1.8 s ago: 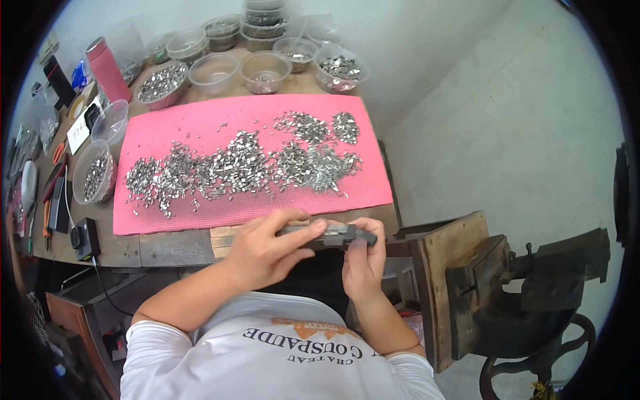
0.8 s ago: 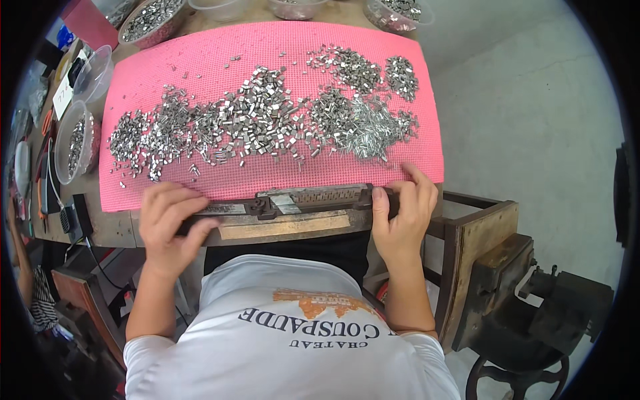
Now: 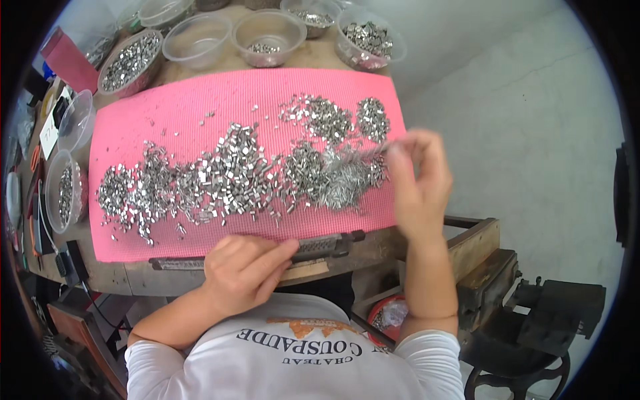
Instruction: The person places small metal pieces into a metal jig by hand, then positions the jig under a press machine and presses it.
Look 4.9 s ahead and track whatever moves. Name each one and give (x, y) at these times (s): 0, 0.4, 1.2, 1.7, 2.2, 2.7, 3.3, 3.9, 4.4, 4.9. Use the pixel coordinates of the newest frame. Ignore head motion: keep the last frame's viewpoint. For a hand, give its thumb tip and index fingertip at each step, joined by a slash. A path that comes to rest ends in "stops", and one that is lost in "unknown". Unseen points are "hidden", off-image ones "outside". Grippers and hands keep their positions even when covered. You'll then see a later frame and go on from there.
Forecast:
left hand: (280, 261)/(292, 243) (286, 270)/(299, 254) (280, 225)/(281, 224) (271, 230)/(276, 229) (269, 248)/(278, 243) (267, 250)/(277, 245) (265, 247)/(274, 244) (225, 207)/(226, 191) (263, 113)/(246, 109) (253, 118)/(242, 111)
right hand: (391, 148)/(395, 141) (383, 43)/(389, 30) (398, 257)/(400, 255) (392, 263)/(394, 259) (389, 146)/(385, 138) (398, 152)/(386, 139) (396, 148)/(386, 139) (385, 148)/(384, 142) (406, 147)/(406, 143) (411, 145)/(408, 139)

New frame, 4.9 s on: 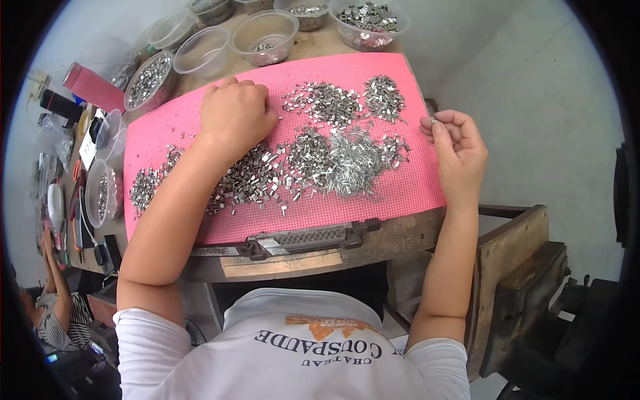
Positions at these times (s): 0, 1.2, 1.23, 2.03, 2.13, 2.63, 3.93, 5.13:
left hand: (264, 113)/(254, 108) (318, 240)/(321, 233) (319, 239)/(322, 232) (311, 222)/(318, 193) (278, 168)/(277, 140) (256, 106)/(261, 100) (308, 242)/(309, 235) (214, 237)/(217, 220)
right hand: (433, 123)/(430, 117) (348, 233)/(347, 227) (348, 233)/(347, 227) (354, 211)/(351, 196) (343, 185)/(341, 177) (294, 115)/(292, 116) (337, 237)/(332, 229) (355, 226)/(349, 219)

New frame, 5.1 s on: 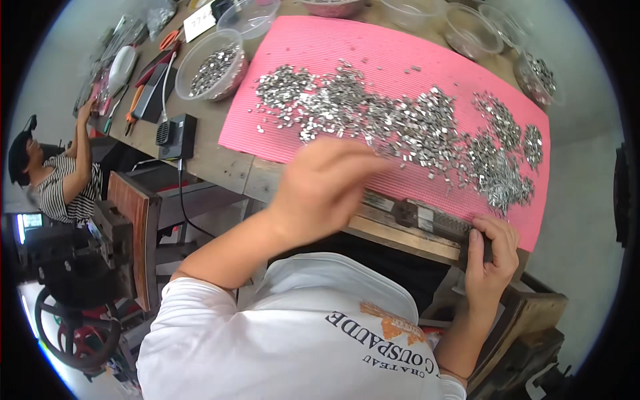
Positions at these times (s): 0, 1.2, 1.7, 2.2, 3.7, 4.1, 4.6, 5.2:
small silver metal link: hidden hidden hidden hidden (317, 154) (382, 209) (424, 227) hidden
small silver metal link: hidden hidden hidden hidden (356, 139) (442, 224) (433, 226) hidden
left hand: (355, 178)/(382, 164) (265, 133)/(264, 131) (268, 131)/(265, 127) (269, 125)/(261, 128) (310, 162)/(302, 154) (370, 208)/(372, 200) (409, 228)/(418, 219) (406, 227)/(421, 219)
right hand: (474, 232)/(477, 224) (343, 179)/(318, 164) (326, 149)/(314, 137) (295, 119)/(294, 115) (358, 143)/(352, 133) (439, 227)/(444, 220) (432, 235)/(441, 226) (431, 236)/(438, 226)

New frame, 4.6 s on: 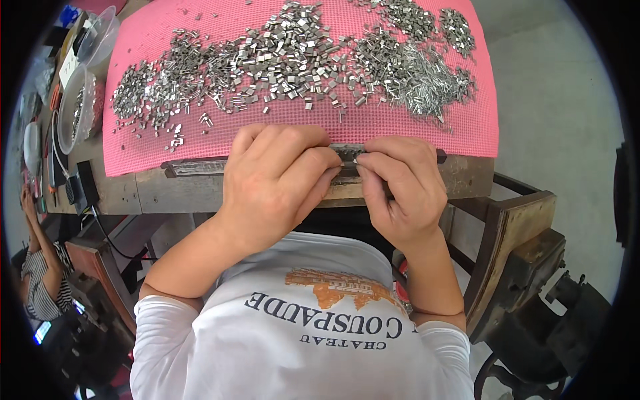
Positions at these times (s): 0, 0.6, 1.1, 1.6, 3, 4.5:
left hand: (326, 172)/(329, 159) (322, 173)/(332, 157) (320, 171)/(330, 155) (319, 170)/(331, 151) (326, 170)/(364, 106) (145, 145)/(147, 128)
right hand: (362, 170)/(364, 156) (359, 173)/(360, 158) (365, 171)/(369, 159) (360, 173)/(366, 159) (371, 166)/(369, 151) (210, 142)/(197, 132)

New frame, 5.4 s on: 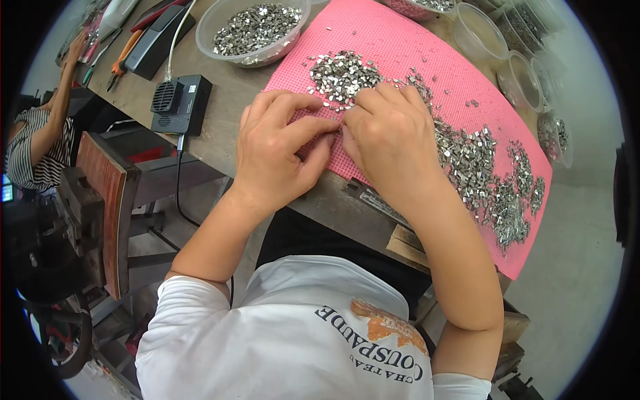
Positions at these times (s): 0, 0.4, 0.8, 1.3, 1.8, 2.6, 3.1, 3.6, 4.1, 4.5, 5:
long hinged metal jig: (390, 210) (390, 210) (390, 210) (390, 210) (390, 210) (390, 210) (390, 210) (390, 210) (403, 228) (407, 228) (403, 222)
left hand: (320, 138)/(332, 124) (319, 130)/(323, 121) (312, 140)/(313, 134) (320, 142)/(318, 137) (327, 140)/(325, 135) (439, 246)/(454, 248) (435, 245)/(451, 245) (438, 247)/(458, 243) (434, 250)/(467, 240) (433, 248)/(467, 240) (434, 242)/(459, 226)
right hand: (347, 130)/(354, 127) (375, 137)/(385, 131) (350, 132)/(353, 129) (355, 133)/(361, 134) (469, 188)/(473, 184) (457, 261)/(467, 253) (454, 259)/(463, 252) (452, 258)/(464, 253) (456, 255)/(467, 254) stops

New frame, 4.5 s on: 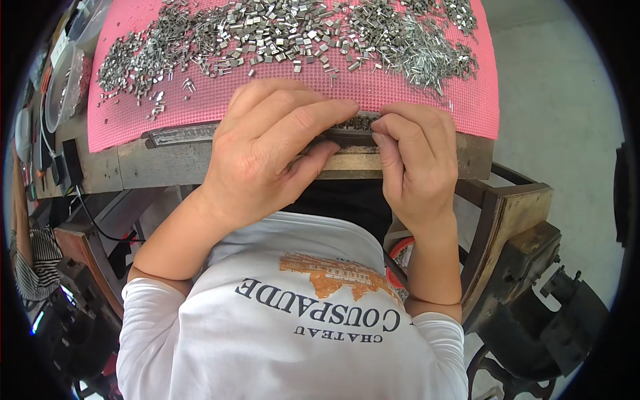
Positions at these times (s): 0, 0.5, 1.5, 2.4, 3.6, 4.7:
long hinged metal jig: (335, 135) (315, 130) (300, 144) (285, 133) stops
left hand: (320, 143)/(346, 105) (312, 133)/(321, 93) (229, 161)/(236, 141) (247, 114)/(246, 94) (264, 92)/(256, 88) (264, 101)/(262, 89)
right hand: (374, 138)/(379, 121) (375, 135)/(380, 122) (395, 159)/(412, 133) (364, 127)/(358, 87) (336, 81)/(343, 73) (323, 85)/(325, 76)

